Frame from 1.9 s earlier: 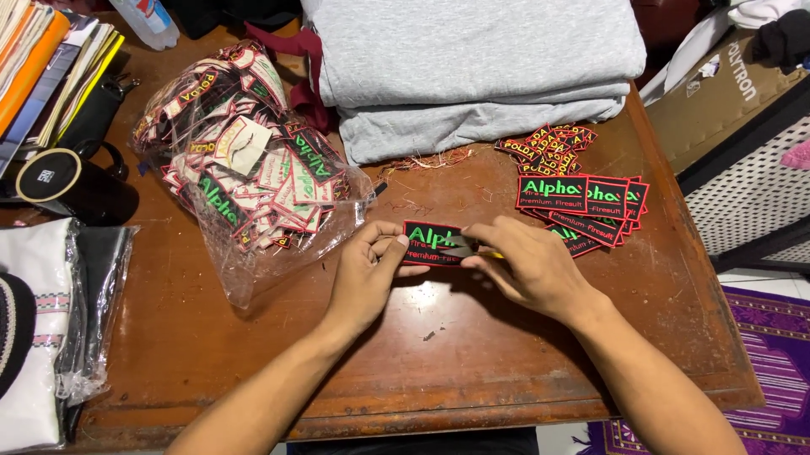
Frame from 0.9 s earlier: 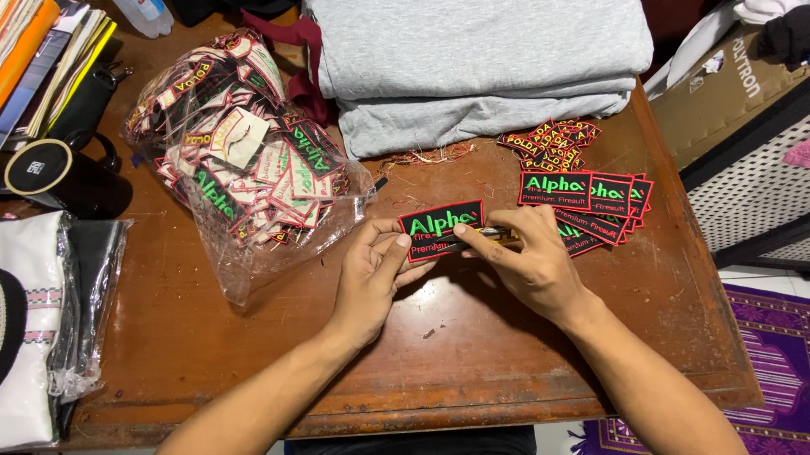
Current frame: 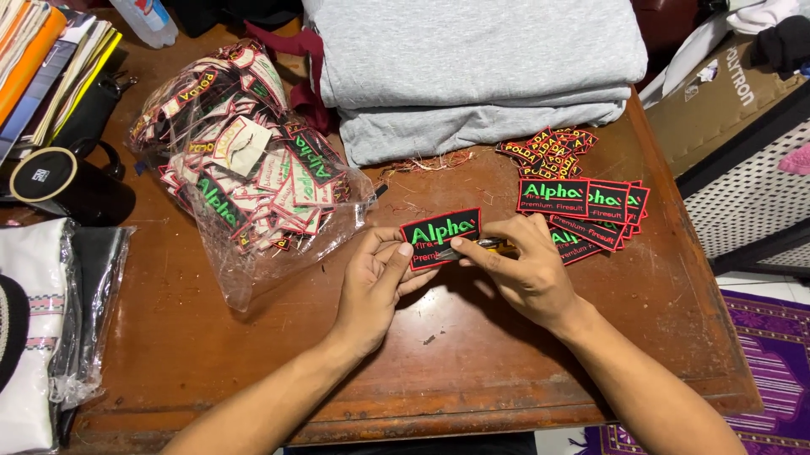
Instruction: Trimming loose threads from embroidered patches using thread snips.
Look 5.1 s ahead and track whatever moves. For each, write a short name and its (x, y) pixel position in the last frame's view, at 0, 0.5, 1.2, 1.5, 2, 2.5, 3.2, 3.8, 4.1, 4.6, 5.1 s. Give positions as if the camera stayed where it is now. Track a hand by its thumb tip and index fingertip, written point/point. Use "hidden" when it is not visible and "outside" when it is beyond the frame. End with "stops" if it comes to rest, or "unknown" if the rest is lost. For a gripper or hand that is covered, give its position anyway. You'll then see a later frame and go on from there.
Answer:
black Alpha embroidered patch: (443, 239) (437, 233) (433, 234) (415, 237) (414, 234) (414, 236) (417, 238) (414, 251) (399, 250) (408, 246) (416, 247)
metal thread snips: (478, 248) (478, 263) (487, 248) (481, 252) (469, 250) (467, 248) (468, 249) (459, 259) (471, 251) (462, 258) (463, 254)
left hand: (406, 247)/(411, 238) (400, 241)/(405, 233) (409, 249)/(411, 225) (408, 239)/(400, 232) (414, 238)/(419, 214) (413, 238)/(419, 219) (412, 243)/(419, 222) (414, 248)/(414, 245) (404, 233)/(405, 242) (405, 237)/(405, 236) (420, 248)/(417, 236)
right hand: (466, 262)/(455, 245) (457, 279)/(443, 269) (467, 257)/(456, 236) (466, 261)/(457, 242) (466, 257)/(457, 228) (463, 258)/(453, 229) (462, 261)/(448, 235) (467, 270)/(449, 248) (477, 267)/(460, 242) (459, 266)/(444, 241) (463, 263)/(446, 243)

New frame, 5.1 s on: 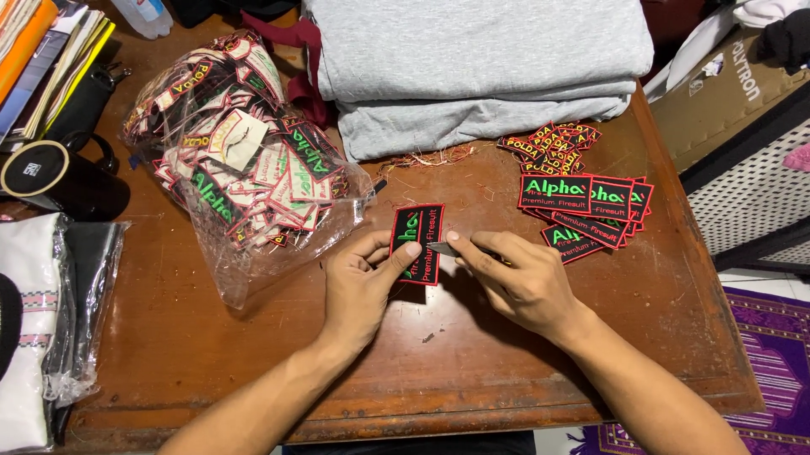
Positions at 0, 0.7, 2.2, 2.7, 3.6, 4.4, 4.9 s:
metal thread snips: (464, 253) (486, 230) (468, 253) (468, 254) (465, 253) (464, 259) (475, 246)
right hand: (464, 261)/(446, 241) (481, 237)/(472, 217) (471, 257)/(449, 242) (459, 255)/(447, 240) (468, 258)/(446, 241) (466, 265)/(448, 250) (468, 253)/(458, 229)

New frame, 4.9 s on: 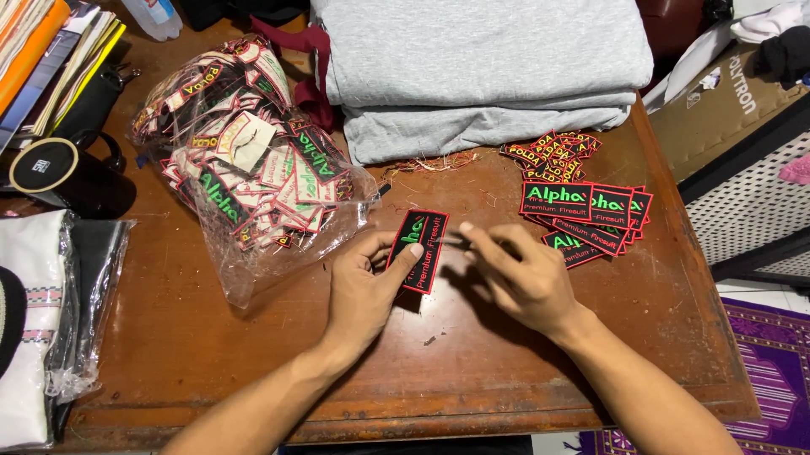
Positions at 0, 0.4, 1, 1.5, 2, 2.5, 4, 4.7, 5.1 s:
black Alpha embroidered patch: (418, 252) (416, 260) (418, 271) stops
metal thread snips: (478, 249) (495, 224) (475, 250) (475, 255) (472, 255) stops
left hand: (421, 248)/(417, 237) (418, 256)/(418, 253) (428, 249)/(429, 242) (428, 251)/(433, 249) stops
right hand: (472, 256)/(462, 233) (496, 232)/(488, 212) (473, 255)/(462, 232) (474, 260)/(461, 237) (473, 260)/(460, 240) (473, 261)/(457, 244) (469, 269)/(452, 250) stops

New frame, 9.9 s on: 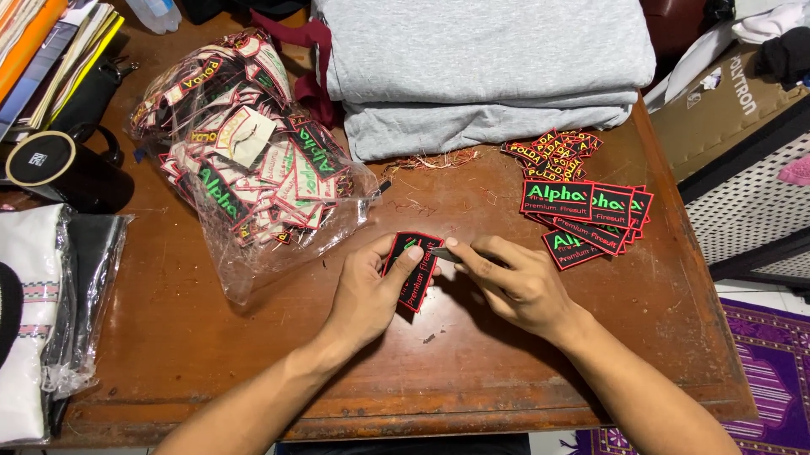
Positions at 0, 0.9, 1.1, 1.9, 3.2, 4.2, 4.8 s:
black Alpha embroidered patch: (410, 272) (410, 273) (410, 270) (415, 263) (411, 262) (425, 284) (446, 245)
metal thread snips: (464, 258) (464, 259) (475, 257) (461, 277) (462, 259) (492, 264) (529, 243)
left hand: (424, 245)/(432, 254) (423, 247)/(431, 251) (425, 246)/(433, 246) (408, 242)/(427, 244) (411, 241)/(424, 238) (443, 268)/(446, 251) (407, 278)/(434, 234)
right hand: (463, 268)/(450, 250) (464, 268)/(449, 252) (462, 259)/(452, 241) (465, 284)/(443, 273) (463, 273)/(449, 248) (459, 265)/(453, 261) (488, 236)/(485, 237)

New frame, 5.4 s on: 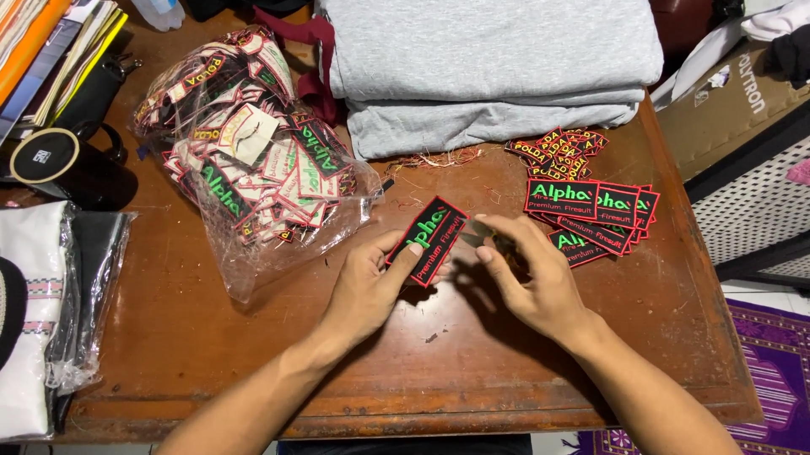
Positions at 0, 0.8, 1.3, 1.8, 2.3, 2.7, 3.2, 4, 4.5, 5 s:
metal thread snips: (489, 240) (473, 256) (473, 258) (470, 256) (471, 256) (466, 255) (471, 256) stops
right hand: (482, 248)/(480, 217) (474, 263)/(456, 246) (461, 263)/(452, 238) (472, 258)/(456, 245) (466, 261)/(455, 241) (465, 260)/(453, 241) (473, 260)/(456, 243) (474, 264)/(451, 246) stops

